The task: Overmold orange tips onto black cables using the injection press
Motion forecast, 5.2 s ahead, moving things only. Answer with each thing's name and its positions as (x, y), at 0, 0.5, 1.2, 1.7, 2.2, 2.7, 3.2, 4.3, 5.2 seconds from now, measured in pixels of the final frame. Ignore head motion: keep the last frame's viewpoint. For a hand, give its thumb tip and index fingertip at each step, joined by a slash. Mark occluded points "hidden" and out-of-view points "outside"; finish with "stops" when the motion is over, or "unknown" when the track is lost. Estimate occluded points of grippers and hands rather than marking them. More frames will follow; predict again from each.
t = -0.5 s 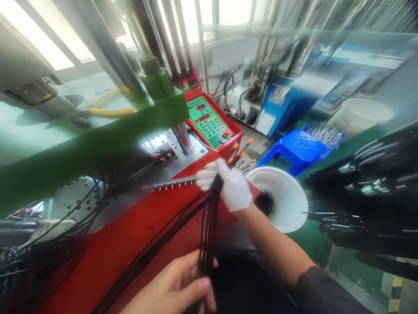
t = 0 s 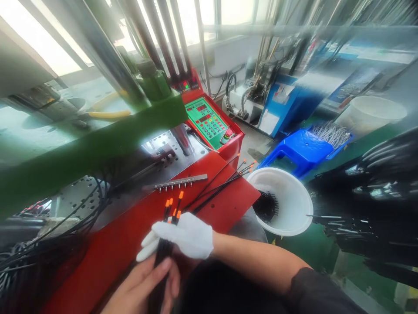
bundle of black cables with orange tips: (165, 249) (170, 263) (142, 273) (139, 277) (156, 264) (159, 270) (159, 272) stops
metal fixture bar with pins: (180, 181) (180, 181) (178, 185) (182, 190) (164, 192) (162, 196) (163, 195) (158, 198) (163, 201)
left hand: (171, 251)/(172, 283) (184, 240)/(194, 250) (152, 232)/(163, 242) (151, 235)/(156, 248) (168, 233)/(169, 243) (176, 237)/(171, 256) (170, 230)/(176, 237) (161, 232)/(170, 233) (154, 232)/(165, 233)
right hand: (156, 224)/(145, 245) (168, 223)/(154, 217) (181, 194)/(189, 185) (185, 204)/(192, 200) (164, 201)/(159, 197) (167, 205)/(156, 198) (169, 205)/(160, 195) (166, 209)/(158, 197) (166, 225)/(156, 214)

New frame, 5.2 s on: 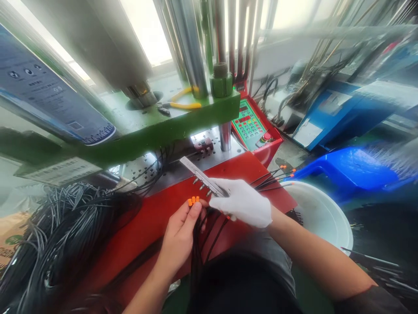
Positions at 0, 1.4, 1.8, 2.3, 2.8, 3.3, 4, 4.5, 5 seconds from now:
metal fixture bar with pins: (208, 182) (202, 190) (207, 188) (204, 192) (210, 191) (209, 192) (207, 194) (206, 190) (200, 190)
left hand: (199, 206)/(205, 210) (202, 207)/(201, 215) (194, 209)/(197, 215) (199, 211)/(198, 216) (194, 206)/(200, 206) (194, 210)/(194, 211) (193, 211)/(197, 214) (198, 202)/(198, 213) (162, 192)/(158, 183)
right hand: (213, 202)/(202, 191) (213, 207)/(202, 203) (207, 211)/(197, 191) (205, 215)/(194, 195) (211, 212)/(201, 192) (212, 216)/(202, 200) (212, 218)/(199, 201) (209, 210)/(200, 188) (207, 195)/(208, 196)

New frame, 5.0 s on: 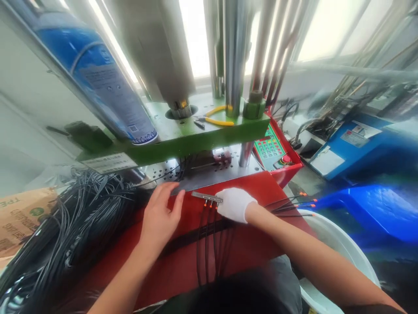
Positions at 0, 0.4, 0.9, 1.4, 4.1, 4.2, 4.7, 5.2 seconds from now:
bundle of black cables with orange tips: (212, 244) (210, 247) (215, 238) (219, 239) (221, 250) stops
metal fixture bar with pins: (216, 200) (208, 208) (213, 207) (220, 212) hidden hidden (220, 215) (220, 215)
metal fixture bar with pins: hidden hidden hidden (195, 153) (238, 203) (242, 208) (247, 191) (249, 185)
bundle of black cables with black molded ends: (175, 173) (175, 173) (202, 166) (197, 170) (249, 248) (255, 253) (241, 231) (242, 231)
left hand: (184, 196)/(181, 186) (187, 181)/(176, 169) (199, 152)/(203, 151) (205, 160)/(209, 159) (211, 196)/(229, 200) (219, 197)/(236, 203) (232, 208)/(239, 210) (245, 225)/(250, 226)
right hand: (222, 206)/(222, 208) (215, 212)/(216, 212) (212, 213)/(216, 210) (219, 202)/(222, 208) (354, 224)/(345, 221) (330, 214)/(324, 208) (254, 202)/(262, 219) (261, 200)/(252, 210)

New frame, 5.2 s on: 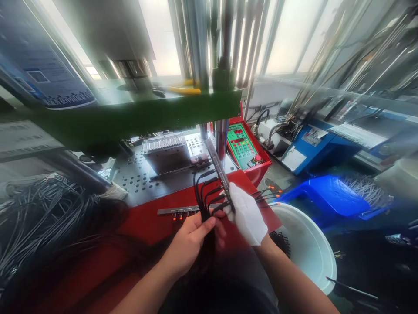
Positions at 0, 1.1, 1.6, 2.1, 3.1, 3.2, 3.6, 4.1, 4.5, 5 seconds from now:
bundle of black cables with orange tips: (188, 255) (188, 255) (188, 255) (188, 255) (188, 255) (186, 232) (178, 237) (174, 245) stops
metal fixture bar with pins: (221, 173) (256, 179) (237, 184) (225, 186) (215, 189) stops
bundle of black cables with black molded ends: (206, 218) (223, 223) (104, 243) outside hidden hidden hidden hidden hidden hidden
left hand: (216, 218)/(222, 218) (229, 230)/(228, 245) unknown
right hand: (232, 186)/(225, 200) (249, 195)/(234, 206) unknown

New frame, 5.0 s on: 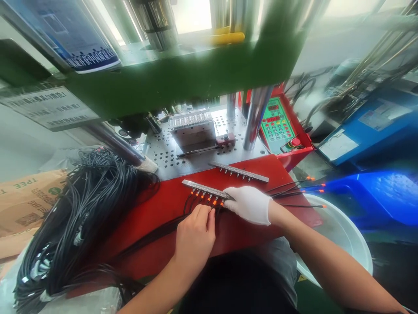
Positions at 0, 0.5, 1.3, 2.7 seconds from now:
left hand: (212, 213)/(211, 218) (209, 211)/(207, 217) (208, 209)/(202, 218) (206, 210)/(203, 214)

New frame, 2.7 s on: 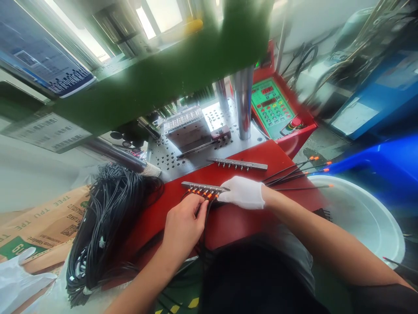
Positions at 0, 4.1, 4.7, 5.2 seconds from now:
bundle of black cables with orange tips: (198, 220) (204, 203) (206, 206) (209, 207)
metal fixture bar with pins: (209, 188) (188, 165) (192, 168) (194, 168)
left hand: (206, 205)/(204, 209) (164, 169)/(165, 187) (167, 173)/(169, 189) (166, 171)/(171, 186)
right hand: (220, 199)/(231, 202) (192, 171)/(197, 185) (196, 178)/(206, 192) (205, 174)/(208, 188)

